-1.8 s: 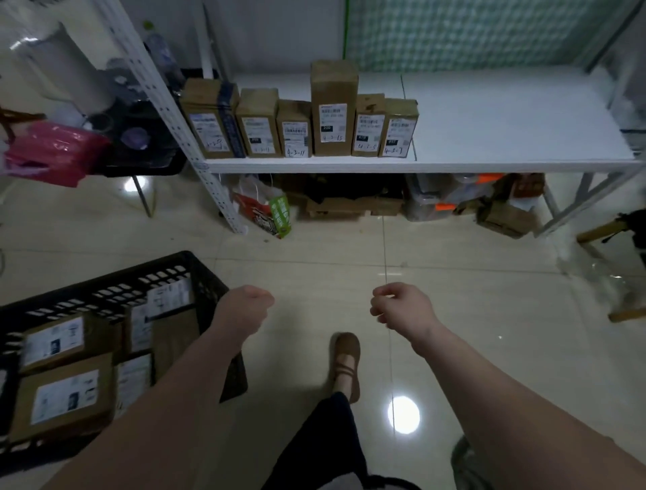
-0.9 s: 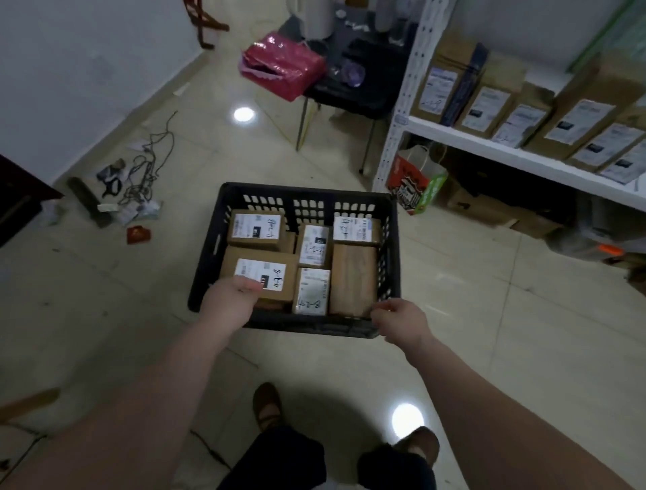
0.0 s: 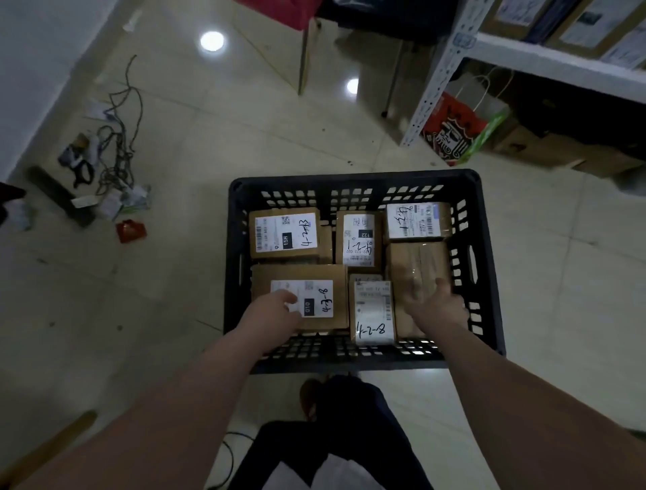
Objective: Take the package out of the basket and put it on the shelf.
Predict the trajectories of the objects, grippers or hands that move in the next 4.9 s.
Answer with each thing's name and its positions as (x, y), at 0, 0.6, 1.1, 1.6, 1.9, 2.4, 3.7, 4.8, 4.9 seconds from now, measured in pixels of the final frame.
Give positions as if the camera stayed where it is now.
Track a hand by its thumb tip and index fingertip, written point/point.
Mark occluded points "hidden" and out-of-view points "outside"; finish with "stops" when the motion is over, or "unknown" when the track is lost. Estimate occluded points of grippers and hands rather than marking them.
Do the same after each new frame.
large brown cardboard box marked 4-3-24: (421, 283) (420, 280) (426, 276) (461, 263) (473, 192) hidden hidden outside outside
left hand: (299, 308)/(296, 292) (347, 278)/(348, 266) (349, 273)/(347, 261) (374, 259)/(366, 235) (394, 176)/(379, 177) unknown
right hand: (407, 292)/(438, 280) (392, 311)/(447, 271) (389, 304)/(456, 265) (427, 285)/(522, 245) (489, 239)/(544, 215) unknown

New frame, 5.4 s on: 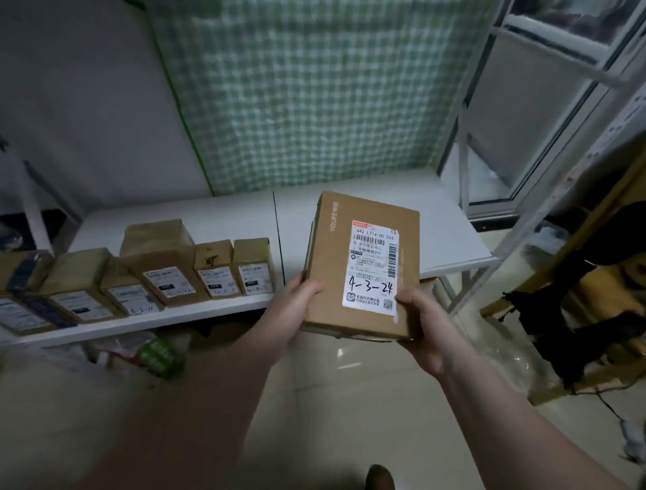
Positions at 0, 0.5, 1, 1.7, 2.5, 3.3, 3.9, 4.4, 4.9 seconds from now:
large brown cardboard box marked 4-3-24: (363, 267) (347, 253) (313, 258) (313, 257) (309, 249) (307, 247) (302, 251) stops
left hand: (319, 278)/(325, 274) (320, 279)/(313, 259) (293, 290)/(288, 272) (274, 311)/(272, 306) (279, 302)/(272, 285) (280, 305)/(272, 289) (295, 309)/(289, 303) (210, 380)/(206, 398) outside
right hand: (394, 296)/(391, 284) (365, 288)/(372, 260) (324, 287)/(337, 260) (299, 289)/(340, 267) (294, 278)/(335, 258) (296, 278)/(334, 257) (311, 266)/(318, 268) (270, 323)/(281, 342) outside

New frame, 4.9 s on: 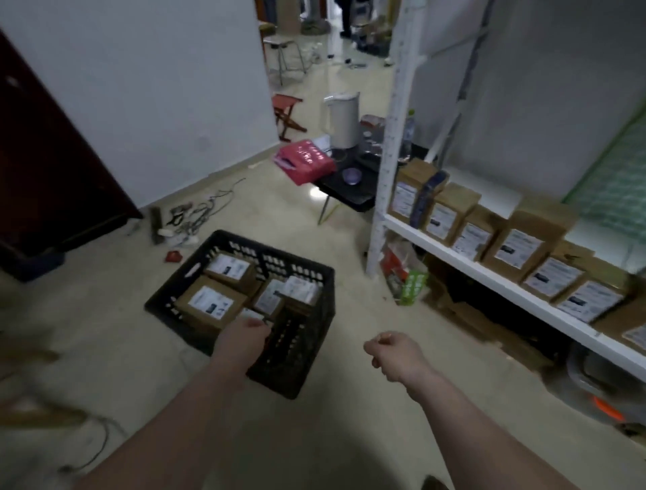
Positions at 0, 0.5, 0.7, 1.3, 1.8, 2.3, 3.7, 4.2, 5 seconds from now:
flat brown cardboard box marked 4-3-8: (211, 303) (211, 303) (211, 303) (211, 303) (209, 310) (209, 304) (258, 202) (271, 213) (358, 293)
left hand: (269, 322)/(269, 327) (176, 339)/(172, 335) (183, 310)/(180, 304) (198, 306)/(218, 283) (201, 314)/(232, 287) (200, 318)/(231, 280) (224, 200)/(236, 190) (229, 206)/(247, 193) (296, 287)/(323, 270)
right hand: (366, 346)/(369, 356) (282, 342)/(289, 342) (273, 322)/(280, 325) (269, 318)/(272, 323) (237, 343)/(239, 346) (239, 328)/(244, 332) (246, 204)/(259, 216) (261, 226)/(261, 229) (352, 316)/(353, 318)

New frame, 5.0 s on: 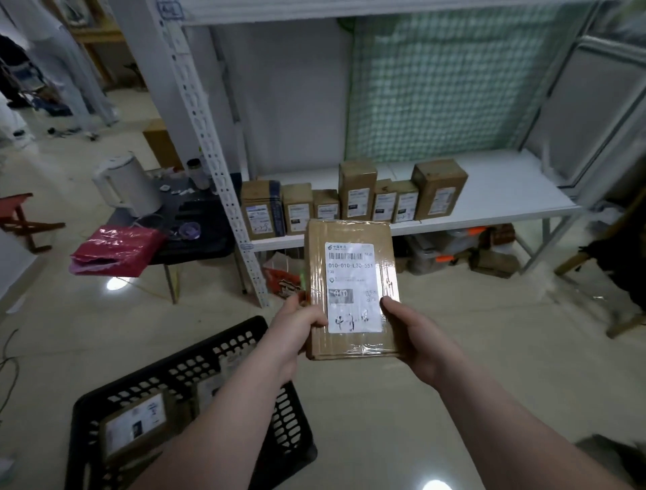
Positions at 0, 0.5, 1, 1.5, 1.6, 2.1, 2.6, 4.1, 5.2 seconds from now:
flat brown cardboard box marked 4-3-8: (352, 289) (445, 301) (450, 244) (484, 202) (496, 198) (548, 185) (535, 169) (471, 189) (469, 185)
left hand: (325, 321)/(325, 292) (417, 320)/(425, 310) (423, 254)/(434, 251) (456, 210)/(465, 206) (469, 206)/(478, 201) (532, 195)/(534, 185) (519, 176)/(518, 168) (458, 223)/(454, 216) (462, 221)/(457, 215)
right hand: (378, 302)/(370, 307) (469, 312)/(453, 318) (470, 255)/(460, 262) (497, 228)/(495, 226) (508, 223)/(505, 221) (563, 204)/(549, 207) (548, 189)/(534, 188) (478, 212)/(483, 195) (471, 210)/(479, 195)

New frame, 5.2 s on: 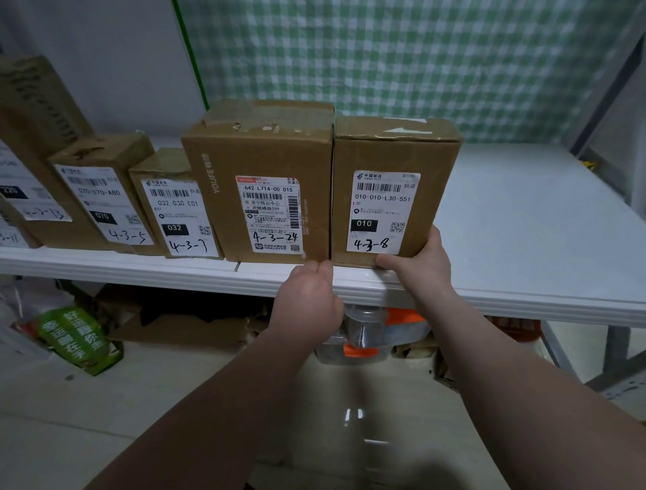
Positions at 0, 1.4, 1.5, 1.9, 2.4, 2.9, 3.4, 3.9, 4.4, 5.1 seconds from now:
left hand: (335, 287)/(332, 268) (343, 266)/(333, 267) (345, 243)/(334, 255) unknown
right hand: (375, 259)/(412, 222) (425, 228)/(439, 222) (435, 209)/(449, 197) unknown

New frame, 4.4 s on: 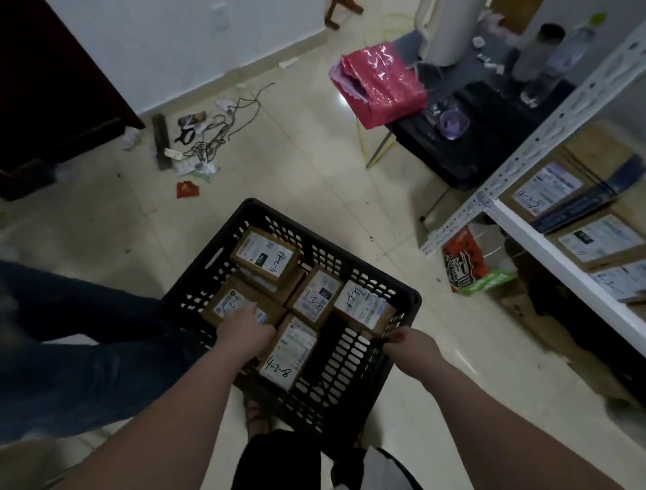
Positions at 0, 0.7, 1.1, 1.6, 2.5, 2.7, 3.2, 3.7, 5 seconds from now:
small brown cardboard box marked 4-2-13: (266, 256) (266, 256) (267, 256) (295, 263) (569, 308) outside hidden hidden hidden
left hand: (272, 328)/(264, 311) (256, 270)/(265, 239) (254, 264)/(282, 229) (276, 270)/(316, 222) (548, 341)/(533, 281) outside unknown
right hand: (388, 344)/(386, 342) (315, 305)/(319, 298) (317, 303)/(323, 295) (299, 259)/(341, 248) (638, 364)/(544, 337) outside unknown

